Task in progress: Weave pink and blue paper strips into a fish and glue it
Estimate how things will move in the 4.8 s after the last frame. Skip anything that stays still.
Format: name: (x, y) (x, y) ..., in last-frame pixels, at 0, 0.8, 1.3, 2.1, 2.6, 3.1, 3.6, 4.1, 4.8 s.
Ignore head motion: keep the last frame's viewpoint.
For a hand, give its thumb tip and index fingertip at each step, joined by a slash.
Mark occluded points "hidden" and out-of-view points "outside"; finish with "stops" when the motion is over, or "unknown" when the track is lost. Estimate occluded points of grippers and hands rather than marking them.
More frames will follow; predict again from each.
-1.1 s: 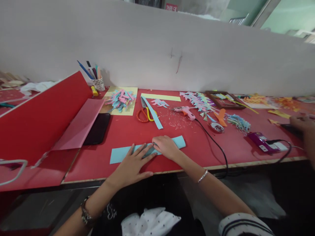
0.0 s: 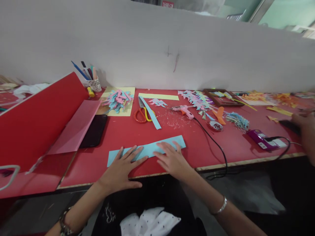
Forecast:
light blue folded paper strip: (147, 151) (146, 151) (147, 151) (144, 148) (138, 144) (146, 143) (150, 141) (152, 141) (144, 153)
left hand: (140, 186)/(147, 158) (139, 183)/(148, 157) (144, 168)/(146, 153) (148, 138)/(143, 142) (136, 135)/(132, 142) (148, 132)/(145, 136) (112, 135)/(111, 141) (119, 130)/(124, 128) (147, 142)/(143, 148)
right hand: (161, 156)/(154, 150) (171, 155)/(167, 155) (187, 146)/(182, 141) (156, 139)/(156, 142) (183, 125)/(178, 130) (153, 133)/(155, 137) (172, 129)/(176, 136) (168, 135)/(168, 140) (152, 142)/(153, 147)

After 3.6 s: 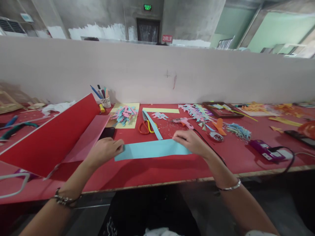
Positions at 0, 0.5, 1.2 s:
light blue folded paper strip: (153, 149) (154, 149) (147, 161)
left hand: (120, 144)/(118, 149) (126, 138)/(130, 137) (149, 150)/(146, 157)
right hand: (172, 138)/(176, 144) (168, 143)/(169, 148) (155, 151)/(155, 155)

